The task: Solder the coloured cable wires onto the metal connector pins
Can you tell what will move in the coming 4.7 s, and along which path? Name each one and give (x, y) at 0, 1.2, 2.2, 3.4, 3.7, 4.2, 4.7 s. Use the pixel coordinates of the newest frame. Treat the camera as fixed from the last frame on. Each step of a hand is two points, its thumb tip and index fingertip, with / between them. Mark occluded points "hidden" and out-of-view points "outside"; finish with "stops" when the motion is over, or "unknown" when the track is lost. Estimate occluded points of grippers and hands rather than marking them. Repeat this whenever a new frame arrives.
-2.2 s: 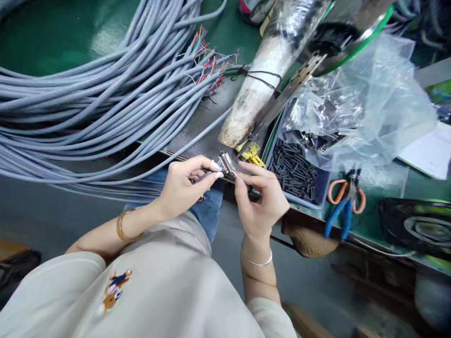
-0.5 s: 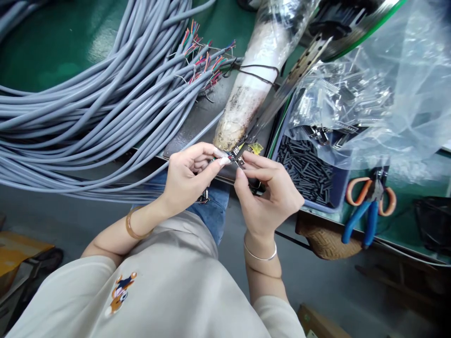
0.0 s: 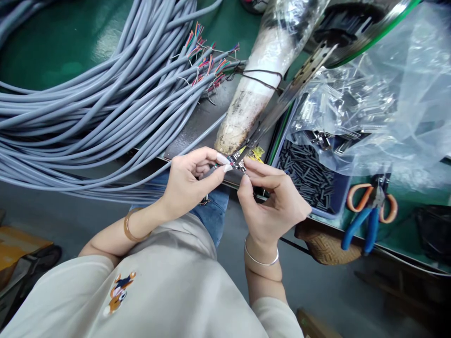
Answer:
grey cable with metal connector: (230, 163) (188, 198) hidden hidden hidden hidden hidden
grey cable with coloured wire ends: (211, 129) (195, 129) (216, 192) stops
left hand: (235, 167)/(227, 167) (192, 139)/(192, 134) (232, 201)/(224, 193) (228, 193)/(227, 191) (227, 194)/(227, 192) (229, 191)/(225, 187) (226, 192)/(228, 191)

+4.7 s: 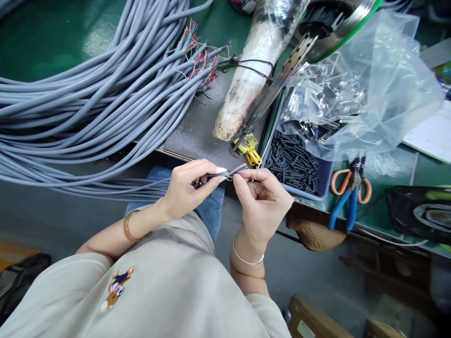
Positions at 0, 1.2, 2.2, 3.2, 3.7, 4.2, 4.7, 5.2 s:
right hand: (235, 173)/(233, 175) (232, 174)/(234, 177) (233, 175)/(233, 179) (230, 175)/(230, 178) (265, 176)/(245, 166) (244, 176)/(225, 175) (266, 179)/(243, 168) (259, 181)/(238, 172)

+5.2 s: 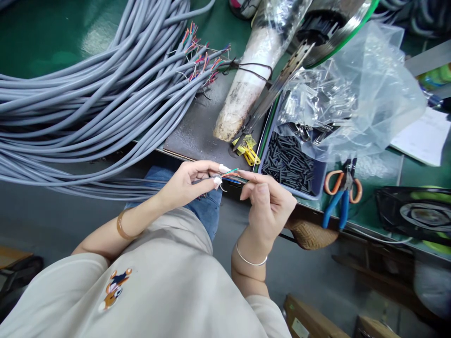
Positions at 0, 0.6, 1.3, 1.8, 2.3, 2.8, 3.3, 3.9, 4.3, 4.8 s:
grey cable with coloured wire ends: (216, 177) (217, 177) (216, 178) (232, 230) (194, 161) (208, 164) (212, 165) (217, 161) (217, 156) (220, 153)
metal multi-pin connector: hidden hidden hidden hidden (306, 129) (368, 164) (244, 173) (238, 163) (236, 156) (239, 155)
thin solder wire: (255, 158) (265, 163) (279, 170) (329, 137) (335, 143) (343, 150) (279, 156) hidden hidden hidden
left hand: (224, 183)/(230, 175) (234, 184)/(223, 177) (234, 191)/(218, 179) (230, 222)/(228, 236) (206, 165)/(191, 162) (221, 171)/(209, 165) (234, 171)/(214, 164) (234, 165)/(216, 164) (235, 158)/(217, 159) (240, 154)/(218, 157)
right hand: (258, 181)/(238, 172) (242, 180)/(236, 173) (306, 187)/(306, 179) (313, 171)/(318, 160) (307, 137)/(309, 138) (390, 173)/(395, 181) (247, 183)/(245, 184) (247, 174)/(249, 174) (239, 171)/(241, 175) (240, 167)/(241, 170)

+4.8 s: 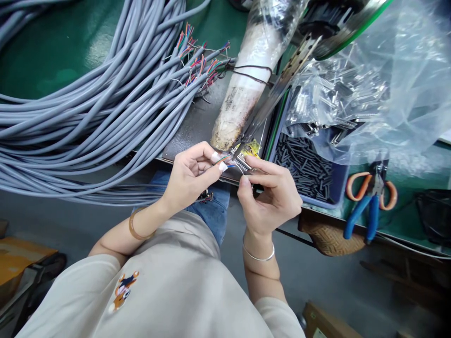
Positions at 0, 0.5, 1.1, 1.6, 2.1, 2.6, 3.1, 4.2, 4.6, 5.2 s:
grey cable with coloured wire ends: (216, 163) (215, 164) (215, 165) (214, 169) (214, 167) (214, 165) (222, 178) (215, 173) (213, 168) (212, 163)
metal multi-pin connector: (240, 163) (238, 165) (237, 164) (234, 165) (236, 163) (236, 161) (235, 183) (233, 172) (234, 165) (236, 163)
left hand: (238, 166)/(216, 168) (235, 166)/(215, 169) (240, 167)/(217, 168) (233, 170)/(217, 170) (230, 166)/(218, 170) (232, 165)/(217, 169) (242, 191)/(225, 178) (231, 177)/(216, 176) (230, 170)/(219, 169) (232, 163)/(216, 167)
right hand: (241, 177)/(242, 181) (240, 178)/(242, 183) (235, 176)/(237, 180) (235, 178)/(239, 183) (234, 176)/(237, 181) (236, 173)/(238, 177) (240, 184)/(245, 190) (234, 186)/(237, 188) (235, 178)/(238, 183) (231, 174)/(235, 178)

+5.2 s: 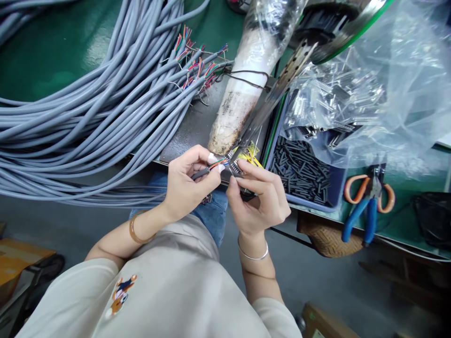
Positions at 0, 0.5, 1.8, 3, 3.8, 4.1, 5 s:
grey cable with coloured wire ends: (210, 167) (210, 173) (212, 170) (210, 170) (212, 183) (210, 183) (213, 189)
metal multi-pin connector: (234, 166) (230, 167) (234, 166) (234, 166) (231, 181) (228, 183) (225, 192)
thin solder wire: hidden hidden hidden hidden (282, 179) (263, 174) (248, 192)
left hand: (230, 167)/(214, 170) (230, 171)/(214, 174) (228, 167)/(220, 173) (229, 170)/(218, 171) (223, 190)/(212, 183) (220, 191)/(215, 183) (230, 201)/(217, 189)
right hand: (229, 177)/(233, 182) (231, 180)/(234, 187) (230, 173)/(235, 177) (235, 177)/(238, 181) (302, 213)/(309, 207) (251, 199)/(258, 202) (240, 197)/(250, 180)

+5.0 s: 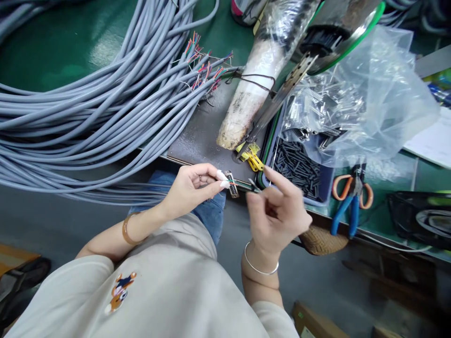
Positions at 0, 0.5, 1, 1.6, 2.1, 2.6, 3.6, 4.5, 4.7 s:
grey cable with coloured wire ends: (221, 182) (214, 174) (217, 182) (218, 166) (219, 162) (218, 164) (221, 166) (218, 167) (219, 163)
metal multi-pin connector: (232, 184) (230, 177) (232, 173) (232, 160) (237, 158) (237, 157) (236, 161) stops
thin solder wire: (254, 184) (299, 176) hidden hidden hidden hidden hidden hidden hidden
left hand: (238, 192)/(224, 183) (226, 177)/(214, 174) (233, 189)/(223, 183) (229, 167)/(221, 168) (236, 161)/(223, 164) (237, 162)/(222, 165) (241, 169)/(223, 167) (237, 171)/(218, 170) (233, 168)/(220, 167)
right hand: (245, 189)/(257, 172) (332, 212)/(331, 202) (238, 182)/(242, 183) (237, 176)/(239, 182) (238, 171)/(242, 176) (238, 170)/(242, 174) (236, 175)/(241, 178) (245, 181)/(247, 181) (239, 175)/(240, 180)

